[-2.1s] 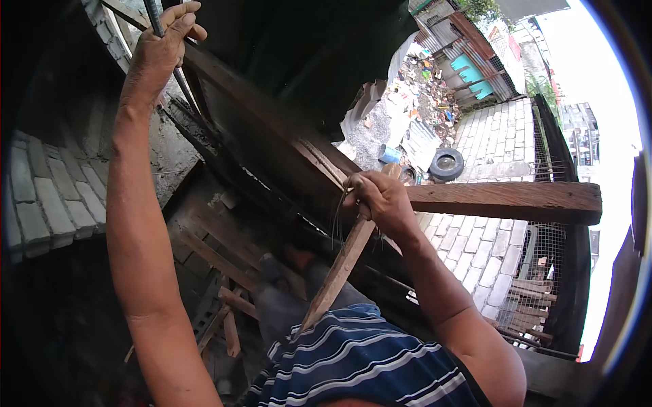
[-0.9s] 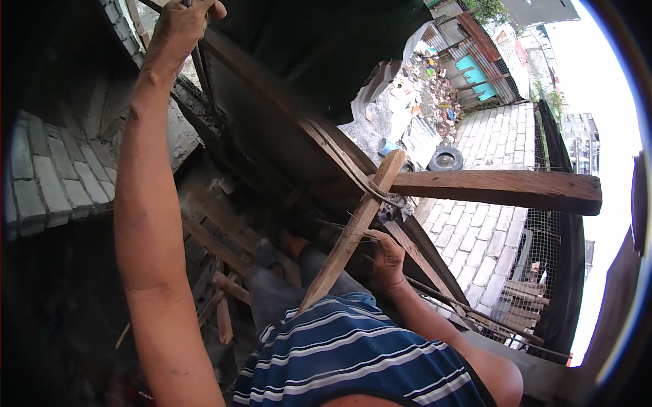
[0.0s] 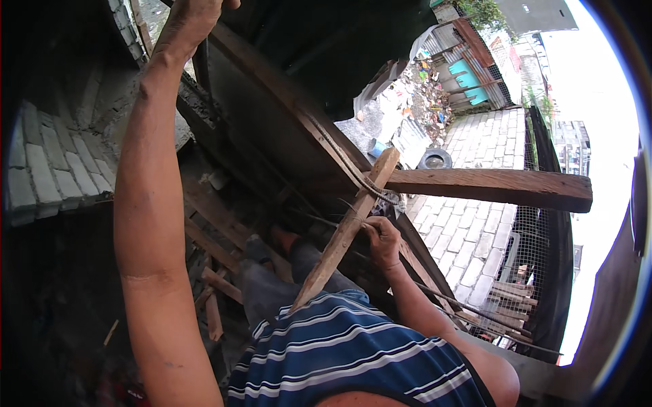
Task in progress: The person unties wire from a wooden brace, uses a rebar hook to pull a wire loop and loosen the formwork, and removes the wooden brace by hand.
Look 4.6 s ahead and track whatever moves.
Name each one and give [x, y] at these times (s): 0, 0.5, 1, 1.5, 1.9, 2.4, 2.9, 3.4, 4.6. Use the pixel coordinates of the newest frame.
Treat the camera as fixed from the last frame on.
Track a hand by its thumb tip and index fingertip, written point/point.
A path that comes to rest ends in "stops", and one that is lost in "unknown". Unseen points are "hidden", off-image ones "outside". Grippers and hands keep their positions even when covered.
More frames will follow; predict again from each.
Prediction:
long ribbed steel rebar: hidden hidden [203, 18] [198, 27] [201, 23] [200, 21] [199, 24] [155, 26] [194, 13]
short piece of thin tie wire: [359, 218] [358, 216] [386, 198] [257, 160] [221, 64] [219, 65] [222, 61] [220, 64] [222, 70]
left hand: outside outside [229, 10]/[232, 9] [220, 46]/[220, 49] [225, 51]/[222, 57] [218, 52]/[217, 57] [218, 53]/[218, 59] [216, 61]/[217, 60] [220, 54]/[217, 52]
right hand: [366, 226]/[368, 223] [368, 220]/[368, 221] [403, 194]/[400, 198] [263, 122]/[257, 128] [221, 67]/[216, 71] [220, 69]/[224, 59] [223, 63]/[221, 61] [224, 72]/[224, 72] [232, 69]/[229, 66]

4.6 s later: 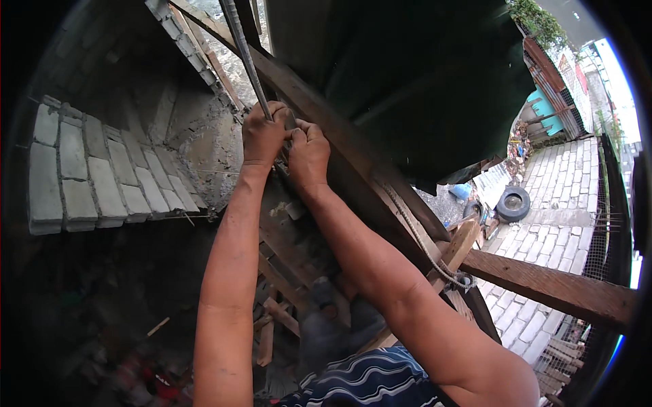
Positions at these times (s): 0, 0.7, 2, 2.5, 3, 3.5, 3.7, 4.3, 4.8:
long ribbed steel rebar: [248, 63] [188, 150] [202, 125] [200, 125] [196, 127] [189, 123] [194, 123] [198, 117] [196, 128]
short piece of thin tie wire: [288, 130] [287, 157] [282, 154] stops
left hand: [285, 111]/[282, 108] [284, 148]/[282, 147] [277, 143]/[281, 146] [279, 145]/[279, 146] [279, 151]/[275, 144] [276, 146]/[276, 145] [276, 144]/[274, 140] [274, 146]/[272, 147] [275, 149]/[276, 149]
right hand: [299, 130]/[297, 124] [295, 154]/[294, 151] [275, 164]/[289, 152] [271, 162]/[289, 155] [275, 162]/[292, 153] [270, 166]/[276, 166] [279, 163]/[282, 162] [292, 157]/[286, 158] [289, 164]/[289, 166]

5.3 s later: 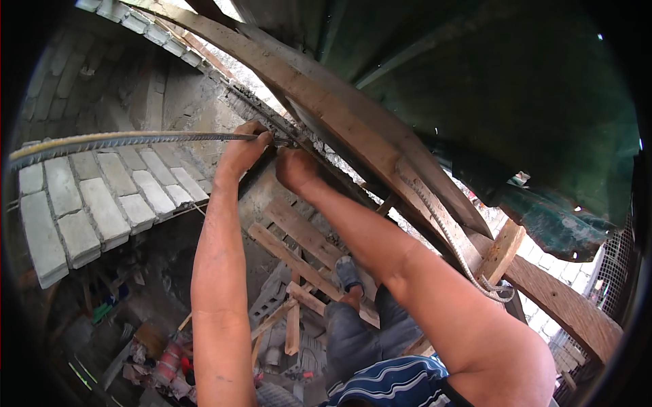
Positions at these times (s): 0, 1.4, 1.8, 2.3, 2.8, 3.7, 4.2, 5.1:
long ribbed steel rebar: [163, 136] [162, 133] [163, 138] [168, 132] [92, 109] [115, 108] [173, 103] [159, 95]
rebar hook tool with looped handle: [443, 232] [443, 232] [443, 232] [443, 232] [443, 232] [443, 232] [443, 232] [351, 266]
left hand: [269, 134]/[266, 135] [269, 133]/[268, 134] [263, 136]/[263, 138] [273, 128]/[271, 134] [277, 125]/[276, 118] [274, 130]/[275, 127] stops
right hand: [282, 159]/[284, 159] [270, 155]/[281, 150] [274, 149]/[279, 150] [266, 155]/[273, 153] [146, 140]/[167, 104] [107, 158]/[136, 123] [449, 323]/[450, 302] [360, 294]/[375, 284]

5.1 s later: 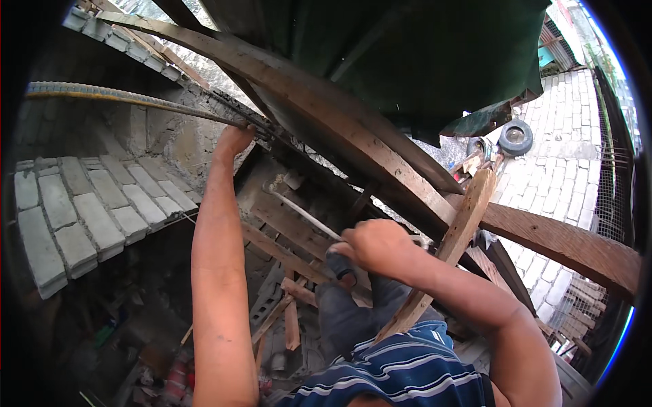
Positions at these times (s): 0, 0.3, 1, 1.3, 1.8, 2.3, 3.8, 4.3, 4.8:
long ribbed steel rebar: [148, 101] [152, 91] [157, 105] [156, 99] [155, 100] [151, 110] [149, 113] [144, 113] [143, 118]
rebar hook tool with looped handle: [331, 233] [299, 226] [286, 211] [286, 212] [281, 213] [263, 213] [251, 214] [293, 197] [294, 194]
right hand: [341, 254]/[355, 246] [303, 236]/[310, 235] [292, 226]/[300, 224] [291, 228]/[299, 226] [287, 229]/[293, 226] [266, 231]/[272, 234] [247, 220]/[247, 237] [298, 209]/[305, 217] [302, 206]/[309, 212]

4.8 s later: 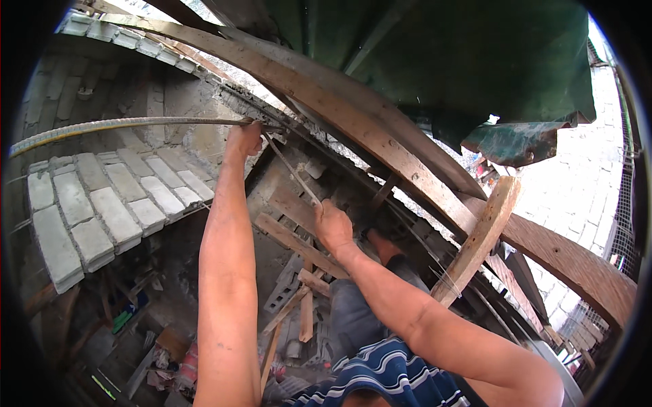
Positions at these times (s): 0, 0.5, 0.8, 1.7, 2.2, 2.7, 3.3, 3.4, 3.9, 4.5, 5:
rebar hook tool with looped handle: [309, 191] [299, 197] [287, 202] [302, 200] [311, 196] [316, 194] [313, 201] [313, 201] [319, 188] [315, 195] [335, 173]
left hand: [257, 122]/[259, 129] [259, 122]/[257, 124] [256, 117]/[251, 128] [248, 132]/[252, 132] [256, 132]/[270, 134] [269, 128]/[273, 138] [271, 125]/[267, 133] [272, 126]/[266, 134] [278, 128]/[271, 131] [269, 135]/[269, 143] [275, 130]/[264, 146]
right hand: [316, 205]/[324, 210] [304, 207]/[310, 217] [292, 212]/[291, 232] [306, 201]/[313, 222] [317, 194]/[327, 214] [324, 216]/[330, 200] [326, 217]/[323, 215] [324, 218]/[322, 216] [330, 207]/[336, 202] [323, 211]/[328, 214] [344, 185]/[355, 184]

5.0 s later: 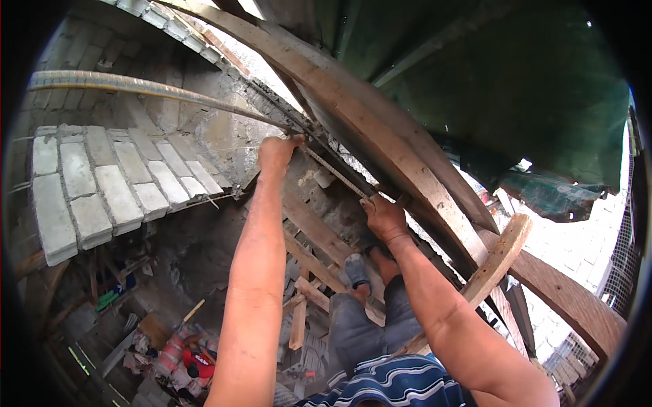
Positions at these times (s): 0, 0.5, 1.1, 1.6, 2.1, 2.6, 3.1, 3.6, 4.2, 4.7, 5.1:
long ribbed steel rebar: [178, 94] [178, 94] [178, 94] [178, 94] [178, 94] [178, 94] [214, 108] [200, 132] [169, 123] [166, 158] hidden
rebar hook tool with looped handle: [354, 188] [355, 177] [359, 186] [340, 197] [331, 198] [344, 188] [350, 195] [351, 201] [318, 215] [322, 214] [340, 251]
left hand: [301, 137]/[287, 151] [291, 151]/[278, 134] [293, 137]/[289, 123] [282, 159]/[266, 148] [296, 351]/[289, 338] [40, 176]/[66, 102] unknown
right hand: [363, 202]/[372, 202] [370, 195]/[380, 196] [368, 196]/[371, 213] [351, 213]/[347, 229] [333, 207]/[330, 217] [353, 196]/[349, 211] [360, 200]/[357, 219] [344, 222]/[360, 222] [316, 246]/[328, 250] [315, 229]/[317, 240] [364, 301]/[372, 306]

